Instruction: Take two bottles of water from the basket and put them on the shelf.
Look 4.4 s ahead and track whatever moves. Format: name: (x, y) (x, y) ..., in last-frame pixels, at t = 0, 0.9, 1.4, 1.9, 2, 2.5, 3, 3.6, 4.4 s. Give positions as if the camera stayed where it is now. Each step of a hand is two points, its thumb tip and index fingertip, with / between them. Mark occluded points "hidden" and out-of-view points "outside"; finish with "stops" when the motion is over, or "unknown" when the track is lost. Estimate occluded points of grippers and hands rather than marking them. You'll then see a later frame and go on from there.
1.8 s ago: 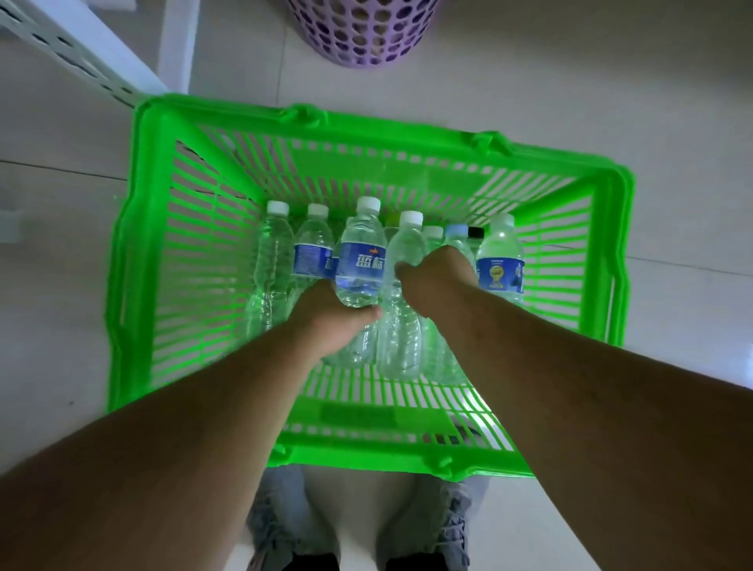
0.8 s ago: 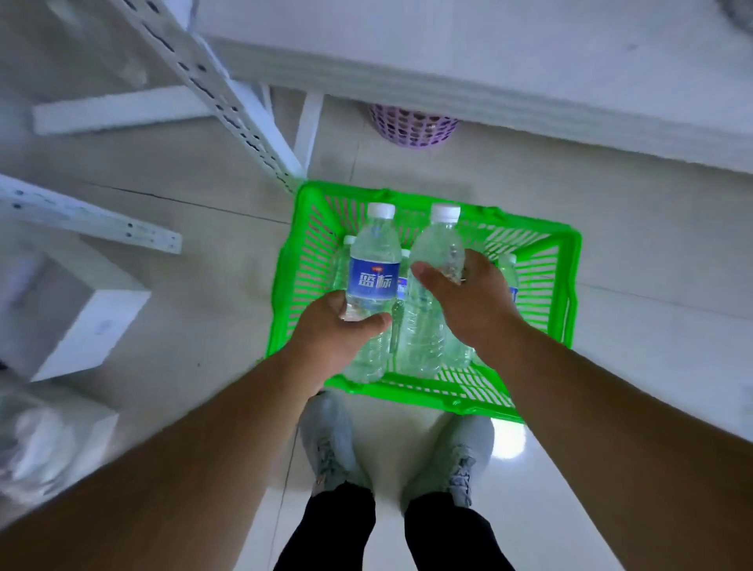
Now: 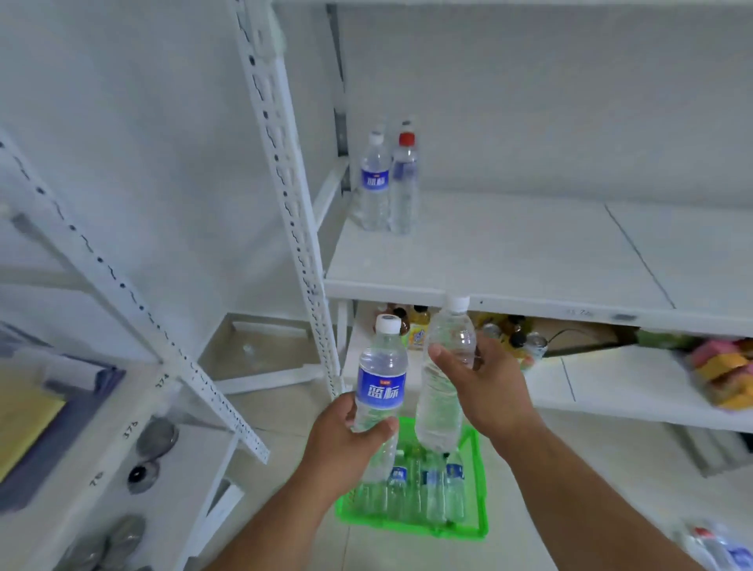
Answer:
blue-label water bottle with white cap: (379, 398) (399, 297) (374, 251) (377, 228) (377, 228) (374, 222) stops
unlabelled water bottle with white cap: (446, 374) (467, 280) (431, 231) (421, 215) (419, 217) (410, 215) (408, 219) stops
left hand: (396, 425)/(384, 407) (434, 319)/(419, 302) (388, 251)/(370, 239) (386, 222)/(368, 214) (386, 221)/(368, 213) (385, 218)/(374, 205) (383, 214)/(370, 202) (384, 220)/(367, 201) (384, 270)/(375, 240)
right hand: (434, 347)/(441, 340) (485, 236)/(486, 231) (417, 186)/(428, 184) (410, 170)/(417, 164) (408, 172)/(416, 168) (399, 176)/(407, 169) (396, 184)/(406, 174) (394, 188)/(408, 178) (406, 259)/(426, 245)

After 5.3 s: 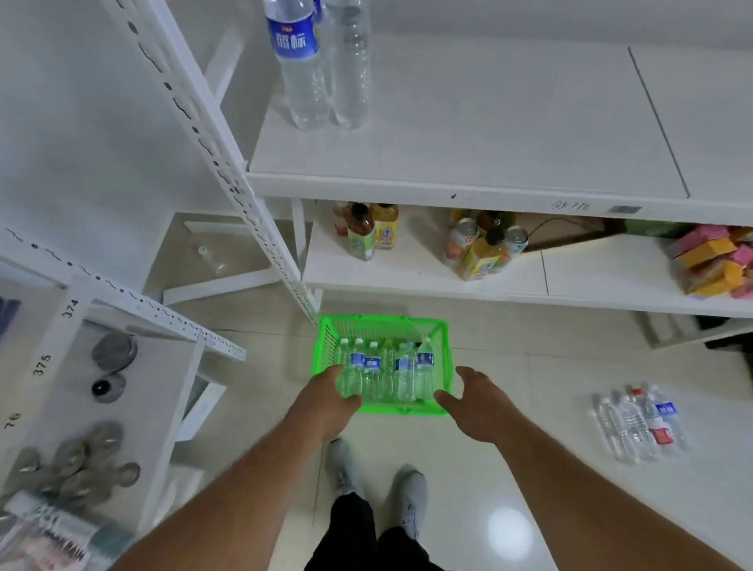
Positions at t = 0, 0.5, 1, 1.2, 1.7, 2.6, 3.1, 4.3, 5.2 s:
clear water bottle with blue cap: (404, 372) (404, 372) (404, 372) (404, 372) (394, 372) (348, 307) (312, 307) (197, 230) (287, 105)
blue-label water bottle with white cap: (425, 367) (425, 367) (425, 367) (425, 367) (411, 370) (386, 310) (413, 283) (307, 174) (376, 39)
left hand: (361, 395)/(339, 363) (373, 384)/(355, 370) (406, 378)/(392, 368) (410, 377)/(394, 366) (403, 381)/(386, 373) (355, 342)/(345, 314) (349, 364)/(312, 302) (247, 295)/(215, 234) (315, 160)/(296, 120)
right hand: (436, 389)/(460, 366) (434, 362)/(449, 358) (424, 365)/(428, 364) (424, 360)/(432, 359) (402, 356)/(412, 364) (376, 293)/(382, 291) (390, 241)/(400, 222) (276, 89)/(298, 98) (354, 2)/(360, 7)

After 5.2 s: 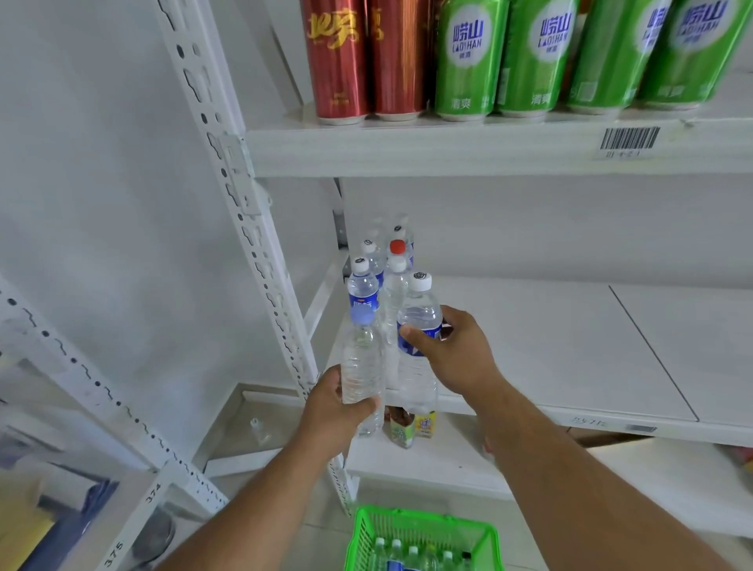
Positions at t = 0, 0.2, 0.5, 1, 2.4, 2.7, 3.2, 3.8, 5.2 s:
clear water bottle with blue cap: (362, 369) (358, 356) (355, 342) (360, 334) (364, 334) (364, 334) stops
blue-label water bottle with white cap: (419, 345) (410, 333) (401, 327) (396, 326) (398, 329) (401, 331) (403, 332) (396, 336) (396, 336)
left hand: (376, 401)/(365, 373) (369, 384)/(359, 360) (363, 364)/(353, 341) (365, 352)/(356, 329) (369, 355)/(358, 329) (365, 356)/(357, 330) (363, 357)/(356, 332) (359, 395)/(346, 361) outside
right hand: (407, 326)/(410, 324) (397, 317)/(402, 314) (386, 316)/(391, 314) (382, 317)/(388, 304) (378, 322)/(393, 299) (381, 326)/(394, 305) (383, 328)/(399, 306) (408, 365)/(430, 347) outside

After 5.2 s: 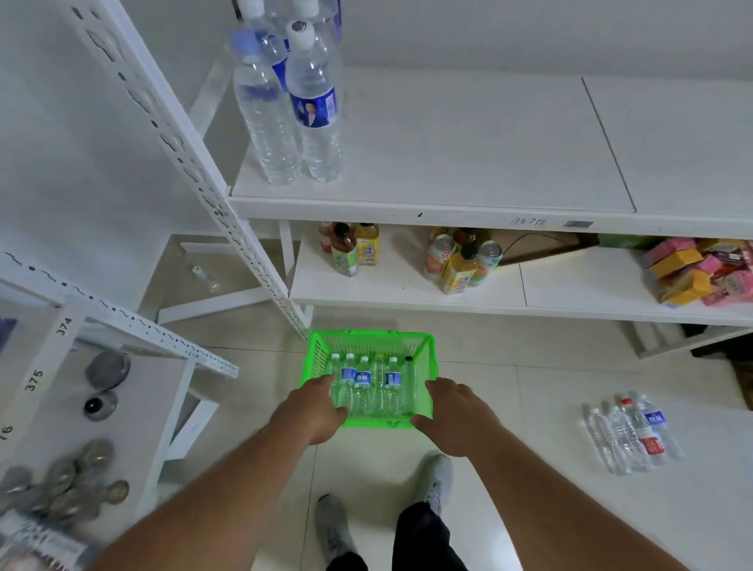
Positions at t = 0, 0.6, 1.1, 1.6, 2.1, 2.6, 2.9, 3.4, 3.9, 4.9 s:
unlabelled water bottle with white cap: (334, 377) (334, 377) (334, 377) (334, 377) (334, 377) (331, 371) (331, 371) (336, 355) (320, 323) (346, 313)
blue-label water bottle with white cap: (348, 381) (348, 381) (348, 381) (348, 381) (348, 381) (343, 373) (346, 374) (354, 353) (353, 309) (489, 322)
left hand: (349, 408)/(331, 370) (365, 394)/(345, 377) (342, 392)/(332, 384) (343, 384)/(329, 378) (338, 390)/(324, 385) (339, 388)/(323, 385) (344, 377)/(331, 386) (349, 371)/(341, 373) (339, 351)/(333, 340) (377, 331)/(363, 293)
right hand: (412, 415)/(429, 381) (409, 387)/(419, 368) (362, 386)/(376, 377) (360, 379)/(366, 379) unknown

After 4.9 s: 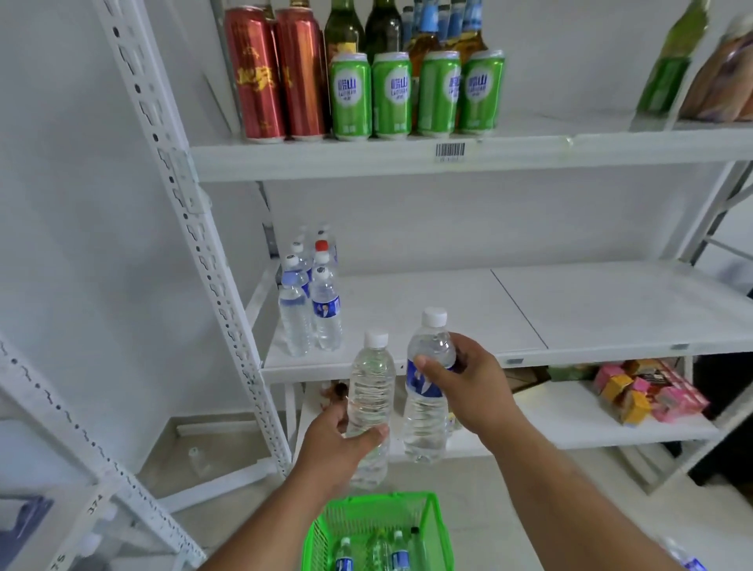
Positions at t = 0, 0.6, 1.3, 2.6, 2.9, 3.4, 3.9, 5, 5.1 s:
unlabelled water bottle with white cap: (371, 409) (422, 364) (385, 305) (371, 257) (366, 257) stops
blue-label water bottle with white cap: (428, 384) (476, 337) (426, 288) (395, 259) (391, 255) stops
left hand: (386, 429)/(374, 408) (443, 382)/(427, 360) (396, 316)/(384, 299) (384, 262)/(375, 255) (378, 261)/(369, 255) (375, 259)/(365, 256) (371, 264)/(350, 255) (383, 324)/(376, 298) (380, 336)/(373, 309)
right hand: (418, 359)/(424, 344) (470, 312)/(472, 302) (419, 269)/(424, 259) (391, 242)/(397, 241) (388, 241)/(393, 244) unknown

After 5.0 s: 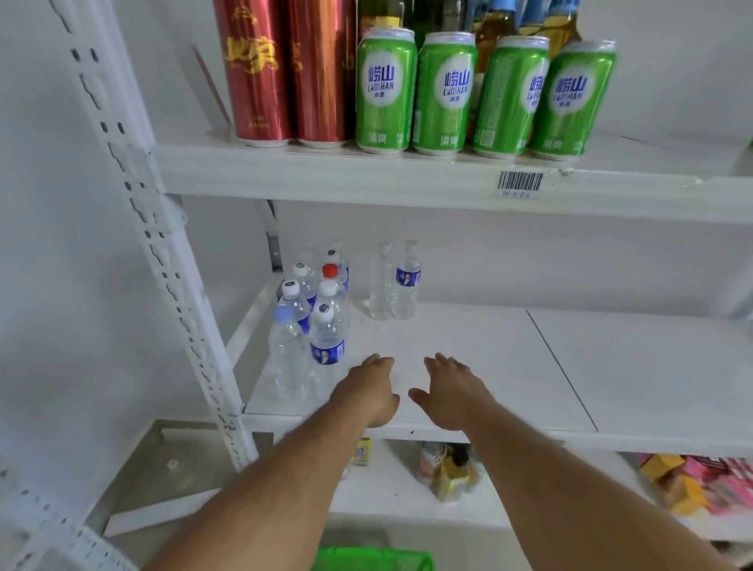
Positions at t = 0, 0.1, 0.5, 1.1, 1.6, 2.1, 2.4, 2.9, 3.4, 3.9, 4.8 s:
blue-label water bottle with white cap: hidden hidden outside outside outside outside outside outside outside outside (438, 474)
clear water bottle with green cap: hidden hidden outside outside outside outside outside outside outside outside (537, 459)
left hand: (394, 391)/(389, 351) (389, 408)/(383, 367) (372, 566)/(364, 505) outside outside outside outside outside outside outside (465, 534)/(444, 493)
right hand: (411, 387)/(429, 357) (411, 407)/(427, 374) (418, 563)/(431, 510) outside outside outside outside outside (348, 556)/(360, 555) (333, 555)/(351, 539) (527, 436)/(529, 414)

